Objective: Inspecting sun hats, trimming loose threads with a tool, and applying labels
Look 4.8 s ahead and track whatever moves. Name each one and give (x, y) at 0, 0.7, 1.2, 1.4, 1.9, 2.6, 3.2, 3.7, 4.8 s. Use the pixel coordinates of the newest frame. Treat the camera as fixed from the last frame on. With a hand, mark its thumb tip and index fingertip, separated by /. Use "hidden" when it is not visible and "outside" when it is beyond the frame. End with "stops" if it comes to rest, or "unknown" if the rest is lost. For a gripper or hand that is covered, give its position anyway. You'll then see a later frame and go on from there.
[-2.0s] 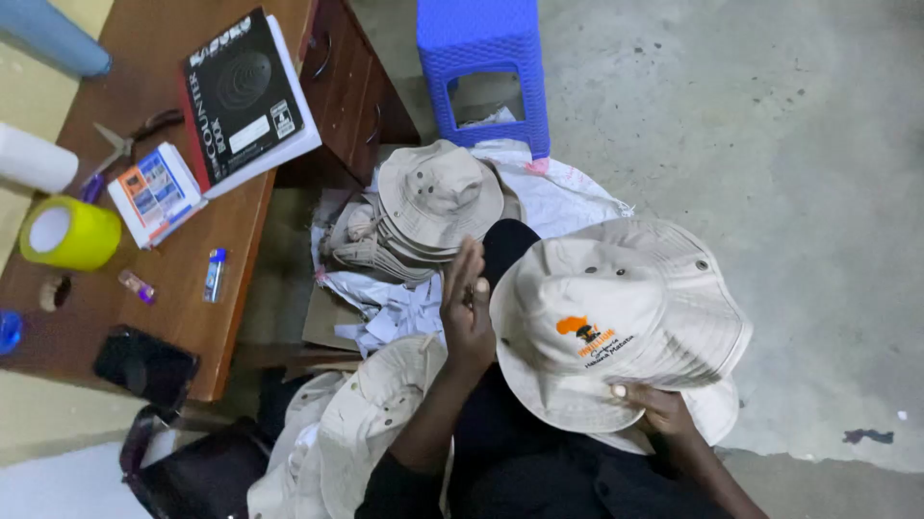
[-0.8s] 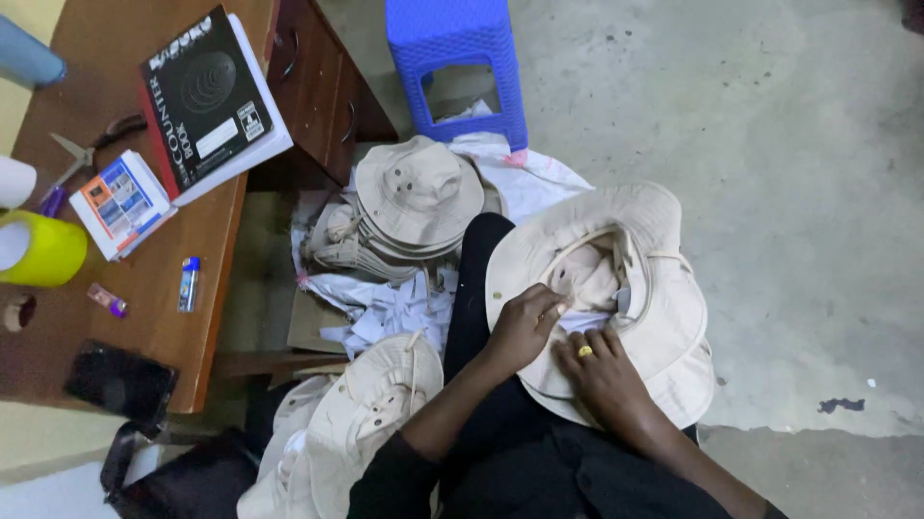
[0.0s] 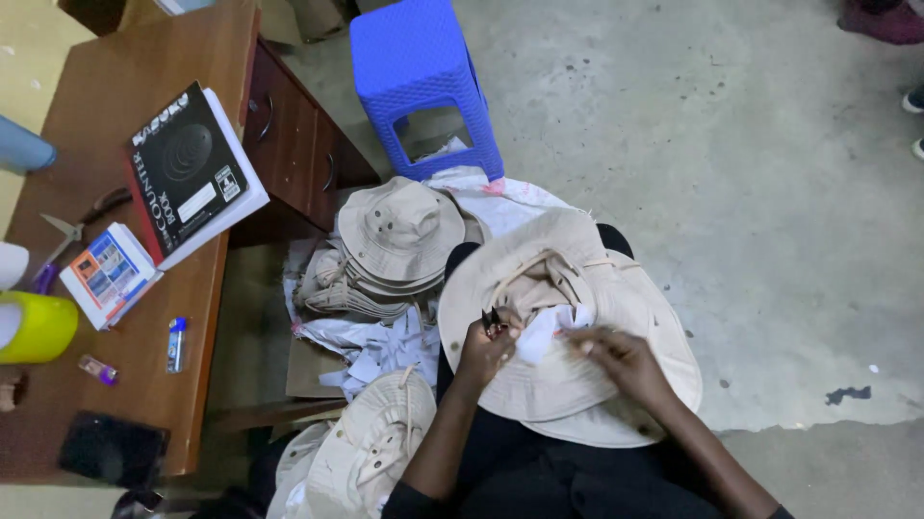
beige sun hat with orange logo: (537, 311) (543, 319) (549, 326) (553, 324) (539, 326) (540, 317) (538, 328) (569, 317) (546, 323)
small black thread snips: (500, 340) (515, 332) (520, 335) (527, 332) (506, 318) (476, 296) (440, 317) (412, 333) hidden
white backing paper: (549, 329) (547, 327) (555, 324) (555, 330) (558, 331) (534, 320) (575, 328) (565, 338) (556, 345)
left hand: (517, 329)/(518, 326) (546, 331)/(529, 320) (537, 333)/(538, 329) (540, 339)/(538, 332) (545, 315)/(545, 310) (495, 309)/(494, 315) (550, 334)/(560, 327) (434, 344)/(436, 334) (547, 340)/(551, 331)
right hand: (581, 349)/(568, 340) (579, 331)/(584, 334) (569, 329)/(577, 295) (574, 323)/(564, 306) (567, 320)/(570, 303) (563, 328)/(560, 306) (568, 332)/(570, 308) (586, 321)/(583, 313) (564, 332)/(556, 325)

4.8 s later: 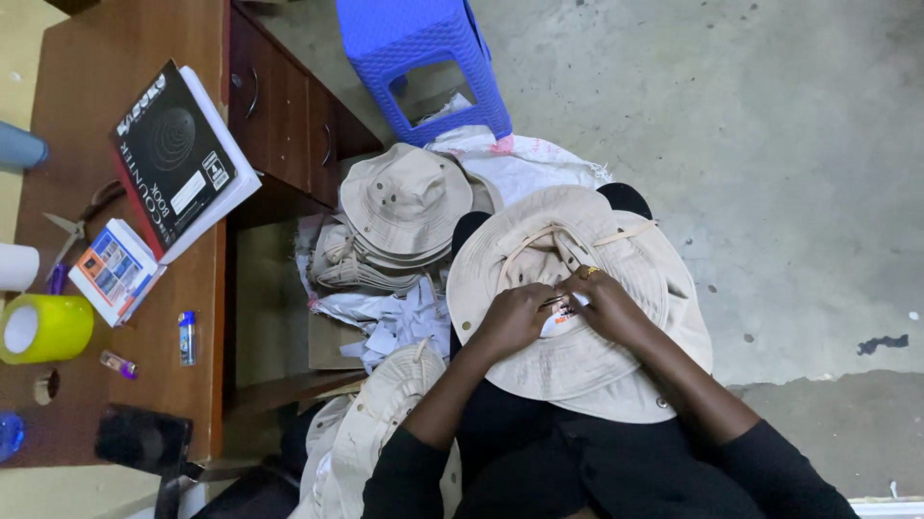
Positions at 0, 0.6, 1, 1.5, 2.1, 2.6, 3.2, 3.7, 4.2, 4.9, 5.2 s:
beige sun hat with orange logo: (549, 293) (547, 292) (549, 290) (545, 290) (533, 291) (530, 280) (526, 277) (530, 276) (546, 272) (567, 258) (547, 278)
small black thread snips: hidden (557, 349) (554, 338) (549, 325) (527, 348) (510, 331) (490, 312) (474, 310) (485, 322) (531, 330) hidden
white backing paper: (560, 314) (566, 308) (547, 322) (563, 304) (543, 324) (520, 309) (528, 304) (529, 304) (538, 287) (570, 270) (549, 285)
left hand: (550, 311)/(554, 301) (565, 332)/(550, 330) (538, 331)/(532, 335) (548, 332)/(544, 329) (543, 346)/(539, 351) (525, 316)/(515, 316) (517, 329)/(510, 309) (507, 315)/(491, 312) (520, 314)/(503, 307) (561, 324)/(557, 319) (580, 339)/(567, 349)
right hand: (568, 300)/(560, 294) (566, 295)/(564, 292) (561, 306)/(555, 292) (554, 307)/(558, 295) (540, 307)/(542, 302) (537, 354)/(540, 336) (532, 330)/(525, 318) (531, 343)/(529, 337) (563, 315)/(569, 313) (574, 300)/(574, 307) (570, 309)/(567, 295)

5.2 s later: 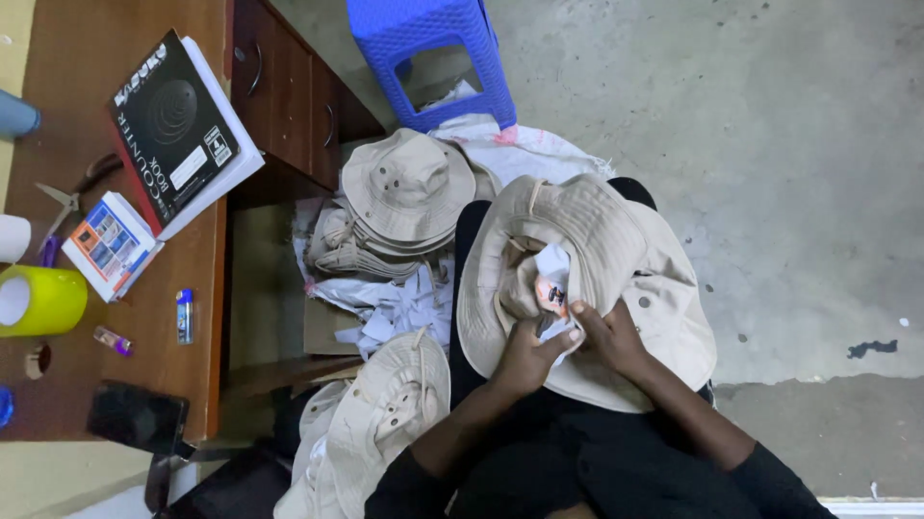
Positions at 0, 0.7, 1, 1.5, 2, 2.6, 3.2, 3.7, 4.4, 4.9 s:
beige sun hat with orange logo: (552, 274) (535, 302) (525, 304) (509, 319) (533, 328) (519, 332) (517, 338) (528, 350) (517, 337) (521, 343)
small black thread snips: hidden hidden hidden hidden hidden (553, 281) (544, 290) hidden hidden (523, 273)
white backing paper: (553, 281) (552, 283) (536, 270) (537, 293) (536, 279) (553, 305) (543, 313) (559, 309) (537, 286) (548, 288)
left hand: (583, 336)/(569, 345) (512, 314)/(517, 266) (554, 279)/(541, 275) (537, 305)/(522, 287) (480, 269)/(490, 259) (530, 286)/(543, 280) (524, 290)/(531, 285) (540, 300)/(547, 300) (536, 288)/(537, 277) (550, 285)/(534, 268)
right hand: (573, 306)/(570, 292) (592, 314)/(577, 299) (586, 303)/(572, 303) (568, 279)/(555, 272) (579, 272)/(572, 297) (568, 289)/(564, 299) (556, 294)/(562, 307) (561, 291)/(562, 300) (548, 275)/(533, 263) (543, 263)/(539, 259)

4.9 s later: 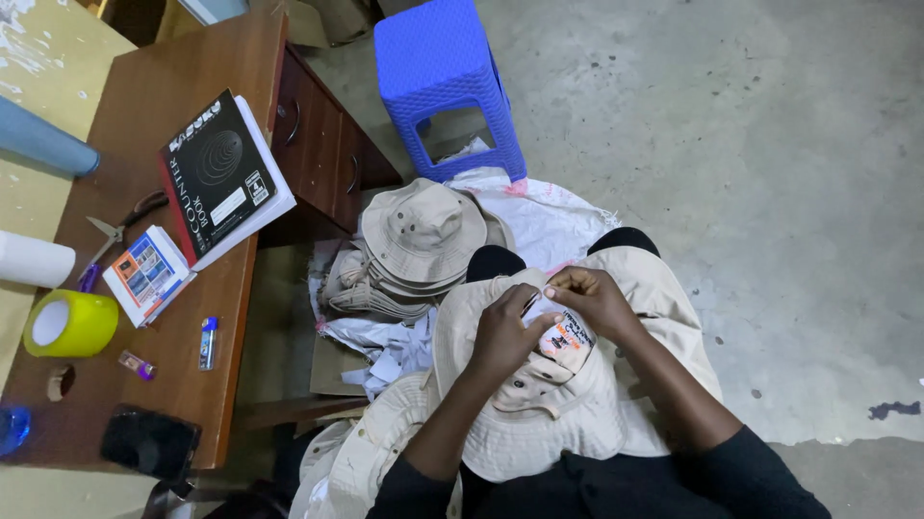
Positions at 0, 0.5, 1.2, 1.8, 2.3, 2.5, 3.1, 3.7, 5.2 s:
beige sun hat with orange logo: (528, 372) (531, 360) (532, 369) (560, 344) (568, 332) (569, 337) (571, 340) (562, 339) (562, 342)
small black thread snips: (531, 304) hidden hidden hidden hidden (568, 284) hidden hidden hidden
white backing paper: (554, 320) (547, 297) (545, 295) (583, 298) (582, 297) (583, 298) (590, 304) (628, 339) (598, 296)
left hand: (556, 317)/(541, 300) (562, 341)/(561, 331) (526, 291)/(529, 303) (531, 292)/(542, 277) (585, 290)/(584, 286) (598, 300)/(585, 285) (571, 285)/(570, 296) (379, 246)/(392, 247) (603, 303)/(597, 308)
right hand: (550, 297)/(547, 293) (559, 271)/(558, 275) (561, 323)/(554, 318) (590, 337)/(588, 326) (597, 277)/(593, 283) (592, 280)/(591, 288) (579, 326)/(586, 287) (612, 352)/(603, 330) (598, 326)/(611, 291)

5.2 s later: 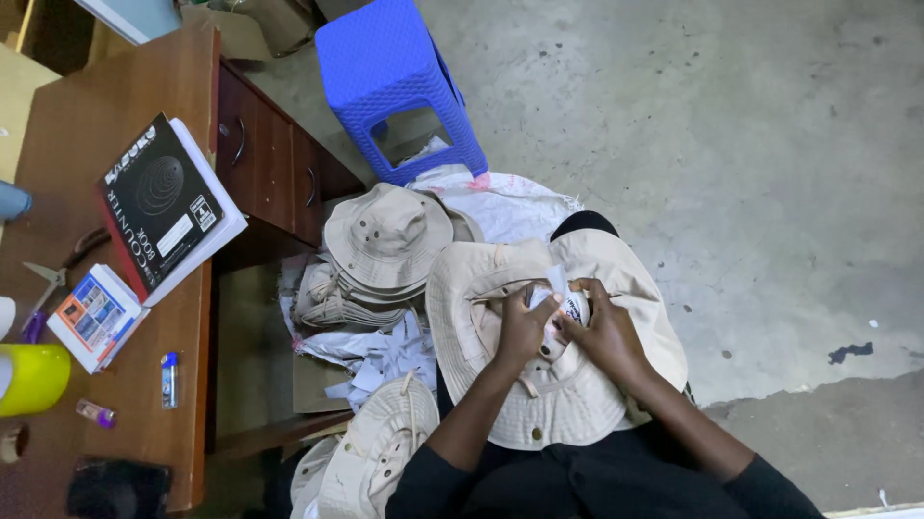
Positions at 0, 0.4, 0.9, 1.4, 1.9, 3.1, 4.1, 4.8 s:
beige sun hat with orange logo: (527, 343) (548, 348) (529, 353) (544, 354) (541, 352) (509, 376) (484, 361) (446, 371)
small black thread snips: hidden hidden hidden hidden hidden (524, 355) hidden (359, 330)
white backing paper: (557, 294) (554, 289) (561, 297) (570, 313) hidden (550, 346) (444, 312) hidden
left hand: (563, 300)/(557, 306) (556, 301)/(548, 309) (571, 293)/(552, 306) (551, 310)/(568, 297) (544, 317)/(544, 314) (539, 362)/(536, 344) (451, 315)/(438, 305) (362, 320)/(355, 353)
right hand: (560, 324)/(570, 288) (568, 317)/(568, 300) (567, 319)/(569, 303) (570, 323)/(566, 304) (571, 326)/(564, 320) (561, 348)/(552, 335) (598, 354)/(576, 348) (594, 335)/(583, 321)

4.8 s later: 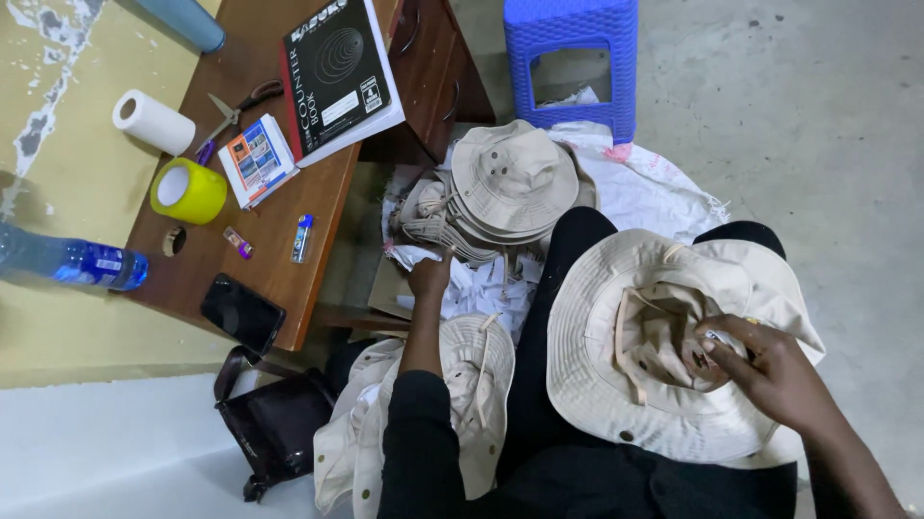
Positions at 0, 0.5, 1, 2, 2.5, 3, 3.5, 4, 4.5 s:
beige sun hat with orange logo: (661, 343) (670, 337) (540, 312) (430, 396) (464, 380) stops
beige sun hat with orange logo: (758, 296) (758, 296) (758, 296) (732, 347) (752, 367) (771, 244) (895, 383) (861, 325) (798, 330)
small black thread snips: (445, 255) (460, 252) hidden hidden (596, 359) (624, 337) (667, 305) (632, 302) (616, 311)
left hand: (452, 247)/(434, 275) (479, 251)/(481, 257) (480, 297)/(481, 257) (349, 347)/(342, 349) (599, 350)/(624, 347) (676, 332)/(673, 293) (695, 312)/(681, 259) (674, 297)/(643, 300) (654, 306)/(630, 309)
right hand: (715, 350)/(705, 331) (698, 347)/(688, 334) (624, 348)/(628, 289) (706, 388)/(703, 364) (677, 372)/(677, 361) (691, 340)/(670, 329) (757, 331)/(703, 314) (879, 343)/(760, 314) (717, 381)/(691, 351)

